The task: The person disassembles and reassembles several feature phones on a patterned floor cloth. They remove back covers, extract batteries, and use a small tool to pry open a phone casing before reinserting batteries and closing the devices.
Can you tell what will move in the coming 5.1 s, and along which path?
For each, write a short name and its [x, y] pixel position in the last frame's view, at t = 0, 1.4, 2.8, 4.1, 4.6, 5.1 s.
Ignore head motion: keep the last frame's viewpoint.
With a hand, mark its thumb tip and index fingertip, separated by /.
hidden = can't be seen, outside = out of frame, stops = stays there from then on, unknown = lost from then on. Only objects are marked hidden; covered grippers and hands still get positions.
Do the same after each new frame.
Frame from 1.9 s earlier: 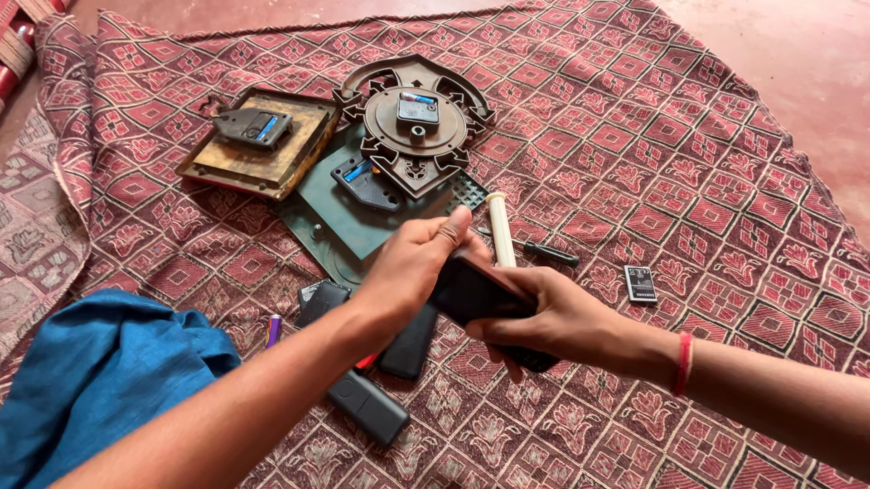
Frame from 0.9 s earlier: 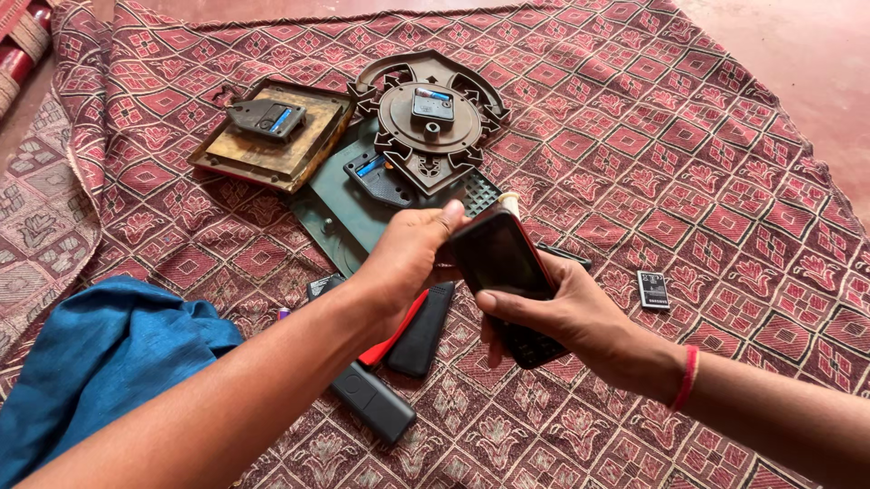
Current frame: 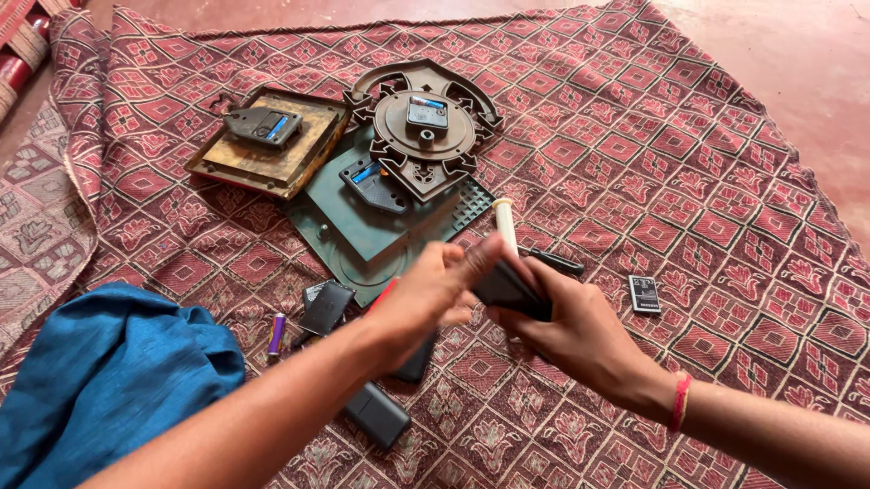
black feature phone: [506, 285] [474, 262] [434, 303] [492, 293] [500, 304] [492, 304]
translucent brown phone case: [510, 276] [471, 242] [460, 252] [592, 238] stops
black phone back cover: hidden hidden [434, 303] [494, 293] [503, 305] [496, 304]
left hand: [485, 244]/[474, 262] [433, 223]/[480, 229] [387, 254]/[452, 258] [449, 255]/[494, 265] [471, 257]/[512, 271] [480, 256]/[505, 270]
right hand: [495, 318]/[493, 282] [485, 290]/[495, 274] [502, 286]/[516, 269] [499, 346]/[508, 300] [499, 368]/[510, 309] [493, 362]/[515, 311]

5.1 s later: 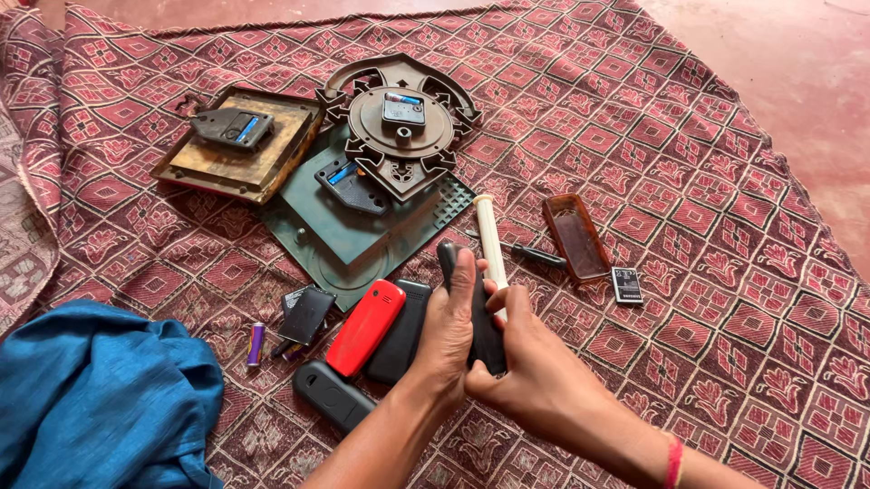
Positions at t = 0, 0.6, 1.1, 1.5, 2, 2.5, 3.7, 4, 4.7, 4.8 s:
black feature phone: [473, 307] [455, 286] [453, 294] [463, 297] [457, 325] [492, 366] [497, 327] [485, 321] [459, 283] [459, 288]
black phone back cover: [477, 307] [456, 286] [452, 296] [462, 298] [456, 326] [490, 368] [498, 329] [485, 323] [458, 285] [457, 290]
left hand: [459, 259]/[486, 272] [456, 240]/[488, 274] [427, 237]/[481, 252] [436, 238]/[471, 234] [448, 262]/[491, 271] [431, 249]/[537, 328] [448, 223]/[493, 258] [441, 218]/[475, 247] [401, 229]/[437, 210] [402, 236]/[439, 215]
right hand: [476, 367]/[497, 313] [469, 359]/[491, 281] [487, 365]/[464, 304] [490, 367]/[490, 342] [496, 361]/[475, 300] [510, 401]/[454, 299] [483, 331]/[487, 300] [464, 314]/[497, 316] [455, 353]/[454, 260] [450, 360]/[450, 269]

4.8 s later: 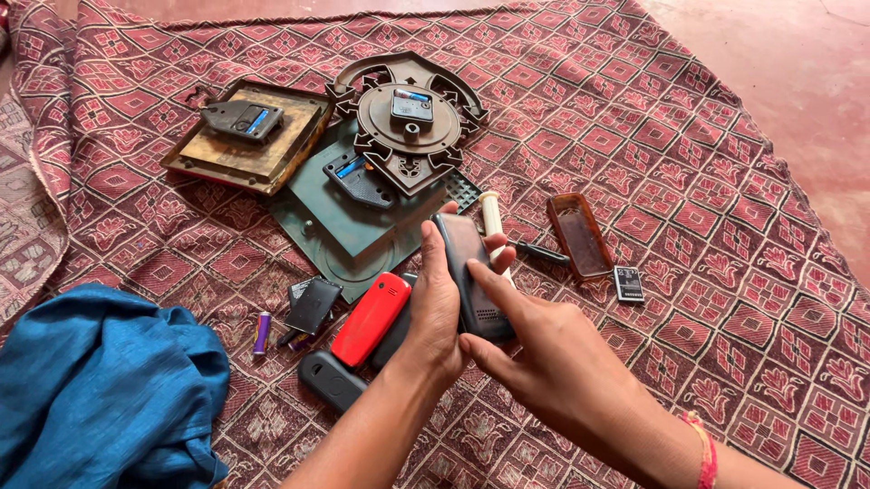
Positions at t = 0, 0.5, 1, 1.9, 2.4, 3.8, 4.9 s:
black feature phone: [474, 277] [485, 288] [475, 286] [488, 295] [517, 300] [520, 340] [484, 299]
black phone back cover: [474, 277] [485, 288] [474, 286] [490, 294] [520, 296] [603, 239] [603, 239]
battery with worn label: hidden hidden hidden hidden hidden [526, 331] [485, 303]
left hand: [420, 225]/[455, 206] [440, 231]/[477, 218] [416, 230]/[480, 217] [439, 238]/[486, 224] [481, 247]/[535, 260] [483, 241]/[542, 324] [464, 253]/[507, 287]
right hand: [465, 345]/[468, 257] [473, 352]/[491, 273] [499, 364]/[494, 285] [509, 324]/[511, 266] [511, 341]/[530, 265] [542, 291]/[525, 293] [504, 330]/[507, 262]

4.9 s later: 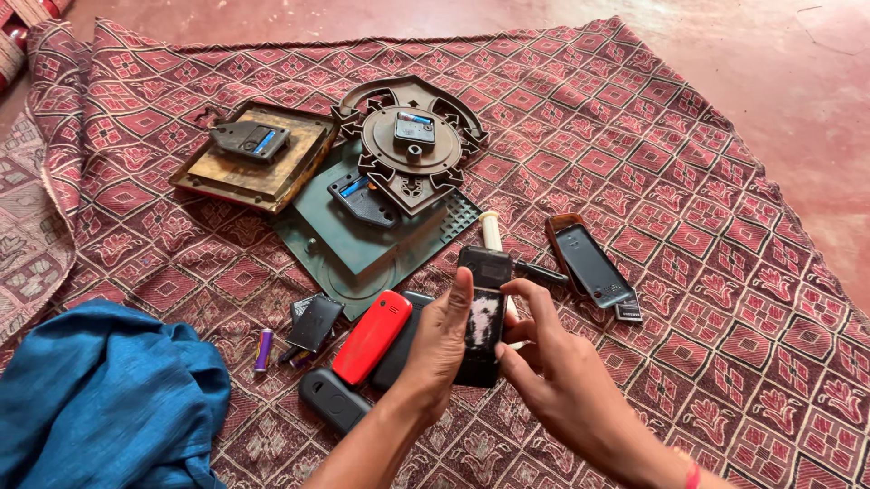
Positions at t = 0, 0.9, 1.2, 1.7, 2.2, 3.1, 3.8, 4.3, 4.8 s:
black feature phone: [480, 316] [478, 306] [488, 321] [473, 322] [488, 320] [485, 342] [483, 331] [519, 316] [480, 336]
battery with worn label: [481, 321] [479, 306] [491, 324] [473, 322] [490, 323] [489, 340] [485, 326] [530, 322] [480, 333]
left hand: [460, 272]/[503, 305] [441, 256]/[501, 288] [467, 270]/[505, 312] [444, 269]/[498, 298] [462, 271]/[503, 297] [445, 264]/[502, 321] [463, 240]/[516, 329] [432, 237]/[510, 309] [422, 285]/[484, 298]
right hand: [500, 348]/[503, 280] [516, 334]/[491, 260] [518, 319]/[508, 288] [549, 278]/[526, 261] [503, 312]/[511, 294] [494, 359]/[469, 307] [497, 344]/[486, 329] [513, 348]/[521, 277] [517, 332]/[505, 286]

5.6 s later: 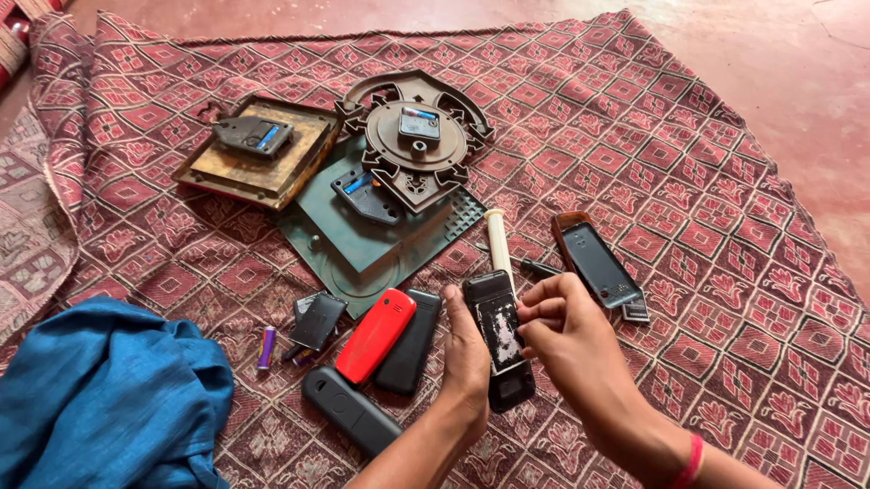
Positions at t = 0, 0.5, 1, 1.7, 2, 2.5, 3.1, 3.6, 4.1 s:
black feature phone: [498, 340] [508, 332] [505, 331] [504, 350] [509, 349] [522, 360] [497, 334] [490, 338] [480, 332]
battery with worn label: [500, 334] [513, 332] [511, 337] [509, 357] [514, 359] [527, 355] [503, 324] [494, 330] [497, 292]
left hand: [446, 289]/[517, 309] [459, 280]/[524, 292] [470, 276]/[535, 281] [461, 292]/[530, 301] [467, 288]/[536, 298] [476, 297]/[538, 304] [453, 276]/[518, 293] [438, 272]/[514, 292] [434, 268]/[510, 298]
right hand: [525, 325]/[524, 303] [499, 298]/[534, 274] [492, 304]/[516, 260] [502, 333]/[501, 281] [498, 330]/[504, 272] [541, 319]/[526, 287] [490, 372]/[487, 263] [484, 384]/[468, 269] [522, 320]/[508, 292]

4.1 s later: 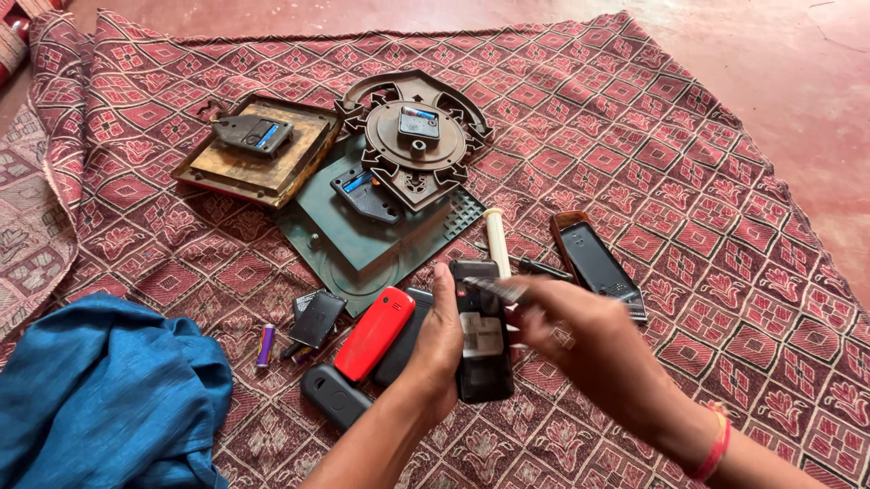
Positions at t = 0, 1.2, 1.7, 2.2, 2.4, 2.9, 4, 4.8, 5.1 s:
black feature phone: [480, 330] [493, 311] [503, 308] [474, 268] [441, 256] [456, 238] [409, 301] [264, 295] [259, 300]
battery with worn label: [498, 288] [631, 252] [602, 274] [607, 280] stops
flat black phone battery: [317, 319] [317, 319] [317, 319] [317, 319] [317, 319] [317, 319] [317, 319] [332, 322] [362, 296]
left hand: [435, 266]/[509, 296] [446, 247]/[507, 272] [456, 248]/[521, 273] [450, 228]/[495, 237] [419, 214]/[462, 228] [353, 227]/[443, 244] [354, 253]/[432, 277] [198, 254]/[300, 260] [190, 257]/[297, 262]
right hand: [522, 318]/[508, 290] [624, 254]/[623, 251] [601, 278]/[604, 262] [602, 249]/[592, 225] [557, 229]/[540, 209] [507, 226]/[501, 221] [465, 252]/[490, 272] [362, 350]/[317, 315] [361, 286]/[354, 289]

